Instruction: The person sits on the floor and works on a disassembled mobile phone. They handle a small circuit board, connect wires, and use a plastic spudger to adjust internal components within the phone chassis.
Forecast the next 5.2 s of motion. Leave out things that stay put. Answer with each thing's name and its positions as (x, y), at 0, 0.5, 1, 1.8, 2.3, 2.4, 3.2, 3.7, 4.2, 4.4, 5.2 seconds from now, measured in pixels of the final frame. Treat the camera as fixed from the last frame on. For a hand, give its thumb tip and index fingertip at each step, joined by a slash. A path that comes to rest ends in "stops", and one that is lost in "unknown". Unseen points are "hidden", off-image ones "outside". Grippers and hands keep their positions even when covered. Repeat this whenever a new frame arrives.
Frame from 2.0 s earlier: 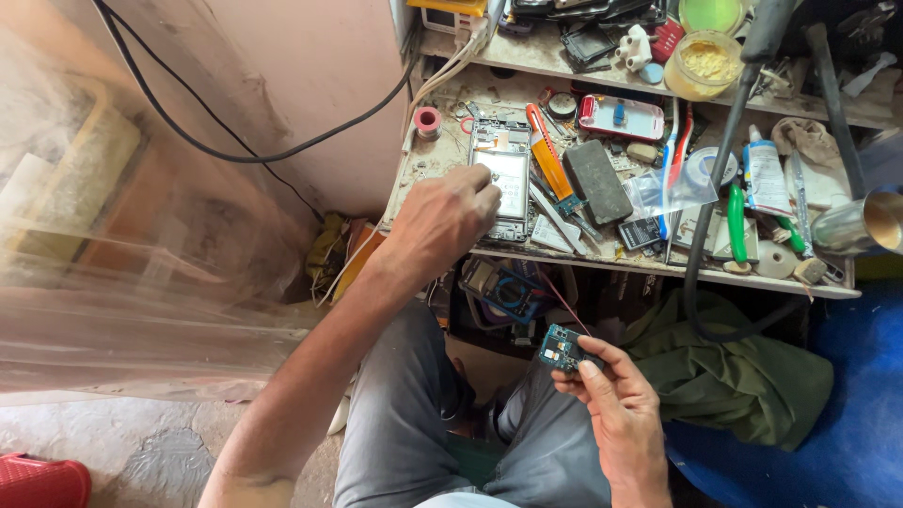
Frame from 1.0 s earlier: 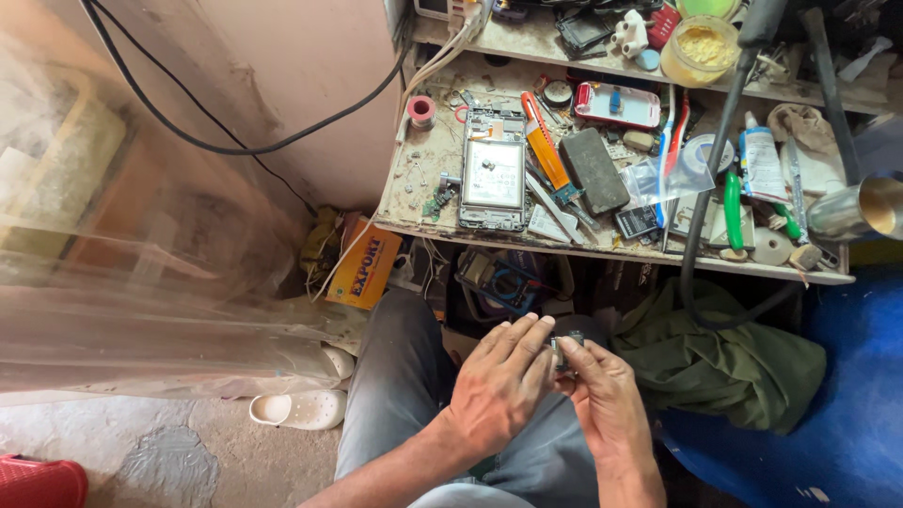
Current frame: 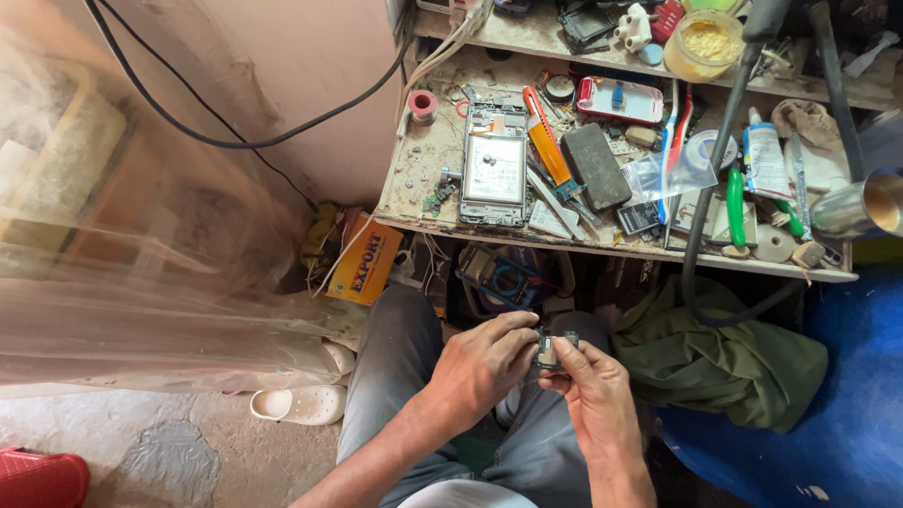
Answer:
small phone circuit board with wire: (555, 351) (548, 352) (546, 351) (546, 348) (549, 347) (549, 347) (543, 349) (568, 335) (566, 327) (557, 330) (560, 333)
left hand: (533, 351)/(532, 335) (530, 347)/(532, 327) (527, 349)/(526, 327) (526, 344)/(527, 327) (526, 350)/(530, 331) (526, 350)/(531, 332) (523, 347)/(522, 304) (474, 171)/(488, 152) (500, 180)/(494, 173) (534, 313)/(535, 298) (535, 348)/(539, 330)
right hand: (563, 344)/(551, 344) (558, 347)/(544, 343) (558, 346)/(544, 342) (552, 344)/(540, 333) (543, 345)/(537, 336) (544, 344)/(538, 337) (542, 345)/(535, 343) (580, 335)/(569, 330) (583, 332)/(568, 317) (577, 333)/(562, 317) (574, 336)/(557, 323)

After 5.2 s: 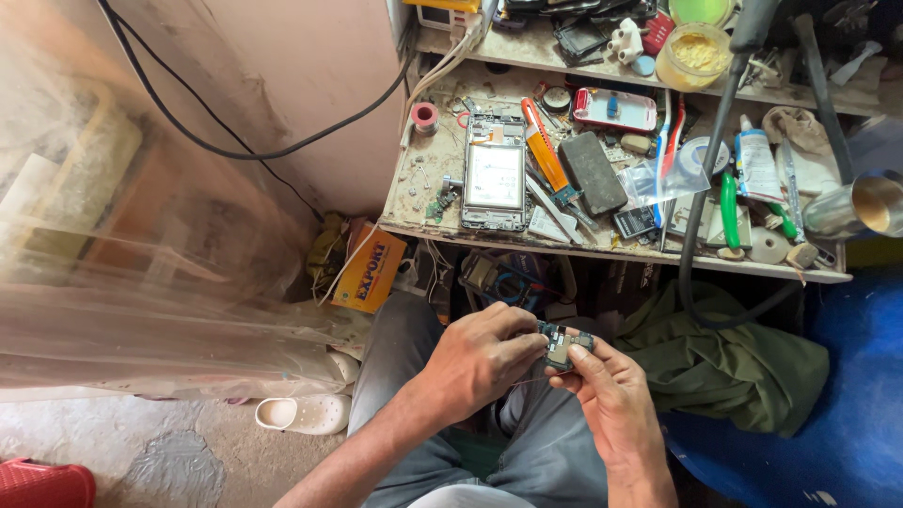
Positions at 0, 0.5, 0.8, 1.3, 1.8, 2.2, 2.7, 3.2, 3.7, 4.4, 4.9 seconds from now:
small phone circuit board with wire: (564, 346) (563, 348) (563, 349) (555, 351) (546, 351) (547, 352) (546, 353) (549, 356) (561, 351) (592, 346) (599, 335)
open phone chassis with battery: (495, 169) (495, 169) (495, 169) (495, 169) (495, 169) (495, 169) (495, 169) (495, 169) (495, 169) (489, 165) (490, 150)
left hand: (539, 360)/(543, 342) (540, 367)/(539, 346) (539, 378)/(542, 349) (532, 362)/(526, 334) (525, 355)/(524, 350) (526, 355)/(524, 351) (525, 356)/(524, 351) (528, 362)/(525, 355) (509, 315)/(499, 297) (475, 198)/(468, 218) (461, 205)/(468, 216)
right hand: (578, 349)/(561, 335) (561, 356)/(552, 341) (553, 359)/(549, 347) (550, 360)/(546, 351) (541, 364)/(536, 349) (539, 364)/(536, 349) (539, 367)/(536, 352) (541, 366)/(541, 358) (569, 357)/(560, 338) (603, 354)/(594, 334) (613, 340)/(603, 324)

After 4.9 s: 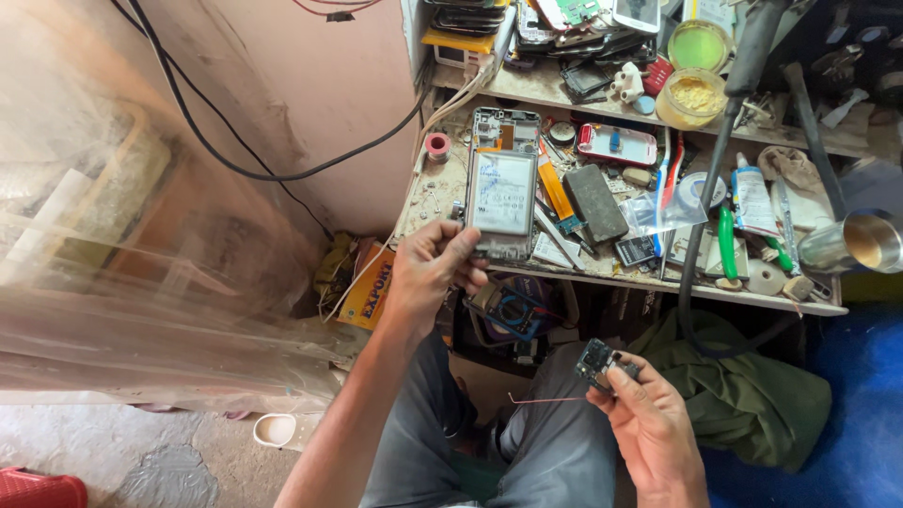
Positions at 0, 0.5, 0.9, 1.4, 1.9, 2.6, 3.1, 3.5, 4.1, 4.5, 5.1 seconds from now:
small phone circuit board with wire: (604, 367) (567, 383) (558, 409) (580, 372) (570, 370) (564, 369) (557, 368) (550, 371) (547, 403) (554, 398) (547, 386)
open phone chassis with battery: (502, 185) (551, 348) (536, 376) (550, 419) (548, 421) (545, 419) (539, 417) (535, 420) (545, 431) (552, 429) (549, 414)
left hand: (471, 234)/(477, 244) (512, 398)/(515, 396) (528, 386)/(538, 371) (541, 426)/(549, 415) (541, 433)/(549, 417) (538, 433)/(547, 414) (537, 430)/(542, 407) (545, 433)/(543, 393) (543, 419)/(551, 393) (553, 409)/(561, 387) (550, 394)/(560, 397)
right hand: (618, 372)/(608, 356) (585, 381)/(576, 374) (581, 409)/(570, 403) (613, 375)/(605, 358) (598, 378)/(598, 359) (591, 374)/(596, 357) (587, 371)/(588, 361) (582, 376)/(583, 368) (575, 404)/(572, 399) (589, 398)/(590, 381) (563, 409)/(569, 407)

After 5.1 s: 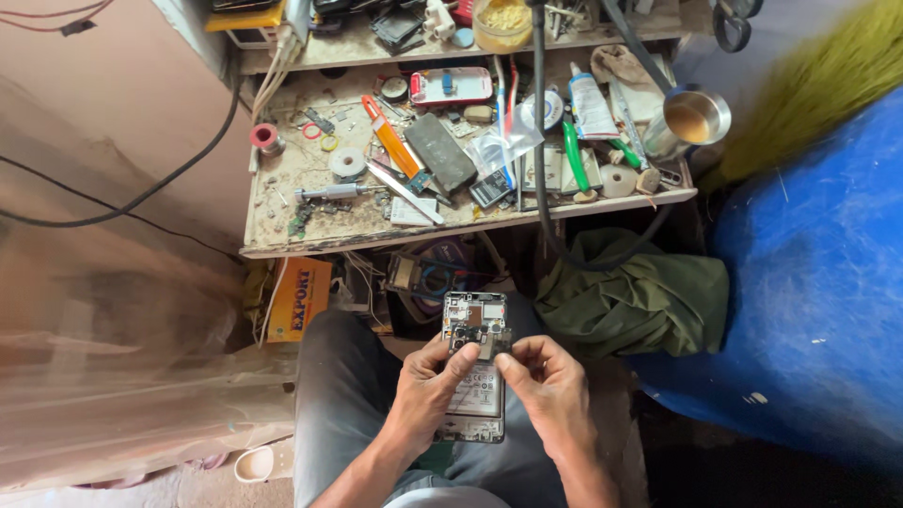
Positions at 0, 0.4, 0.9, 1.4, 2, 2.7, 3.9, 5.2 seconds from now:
small phone circuit board with wire: (478, 343) (490, 338) (490, 342) (508, 324) (497, 337) (496, 346) (498, 407) (496, 388)
open phone chassis with battery: (474, 371) (482, 368) (482, 369) (492, 380) (485, 387) (485, 395) (495, 445) (498, 439)
left hand: (476, 351)/(490, 350) (486, 351)/(501, 349) (489, 359)/(500, 351) (496, 380)/(466, 308) (490, 377)/(477, 324) (463, 350)/(482, 330) (488, 389)/(497, 386) (469, 383)/(488, 369)
right hand: (502, 360)/(508, 356) (521, 354)/(520, 342) (524, 352)/(521, 338) (542, 335)/(545, 310) (523, 345)/(525, 325) (522, 353)/(522, 328) (516, 395)/(507, 382) (511, 382)/(502, 374)

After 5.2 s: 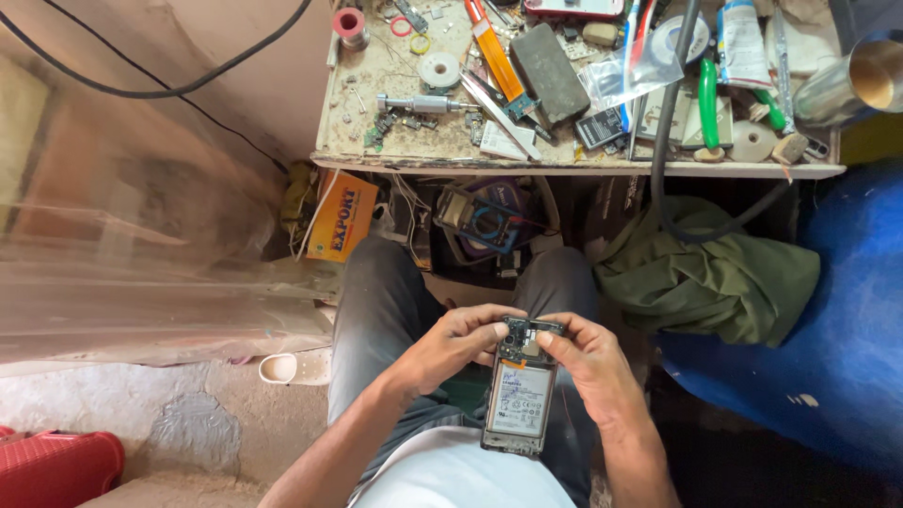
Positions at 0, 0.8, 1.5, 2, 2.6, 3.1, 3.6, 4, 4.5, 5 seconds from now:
left hand: (503, 329)/(523, 318) (505, 351)/(526, 315) (497, 334)/(519, 322) (499, 338)/(518, 324) (496, 352)/(520, 322) (496, 344)/(515, 323) (499, 337)/(516, 324) (497, 352)/(516, 316) stops
right hand: (544, 335)/(535, 325) (537, 345)/(533, 324) (533, 347)/(530, 324) (531, 348)/(528, 327) (528, 350)/(529, 322) (542, 358)/(546, 323) (535, 359)/(536, 331) (544, 353)/(552, 324) (544, 361)/(554, 340) (547, 345)/(549, 350)

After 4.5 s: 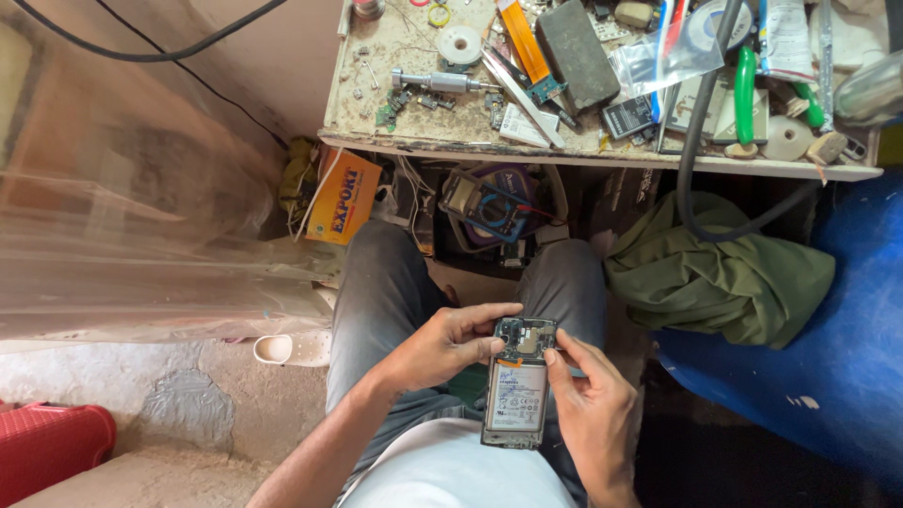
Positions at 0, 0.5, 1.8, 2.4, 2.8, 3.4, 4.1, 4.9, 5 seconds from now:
left hand: (502, 345)/(520, 308) (503, 345)/(519, 305) (509, 335)/(524, 329) (526, 327)/(526, 329) (504, 347)/(520, 338) (519, 358)/(528, 332) stops
right hand: (549, 354)/(559, 333) (551, 337)/(552, 342) (549, 340)/(544, 334) (548, 339)/(545, 332) (552, 330)/(546, 326) stops

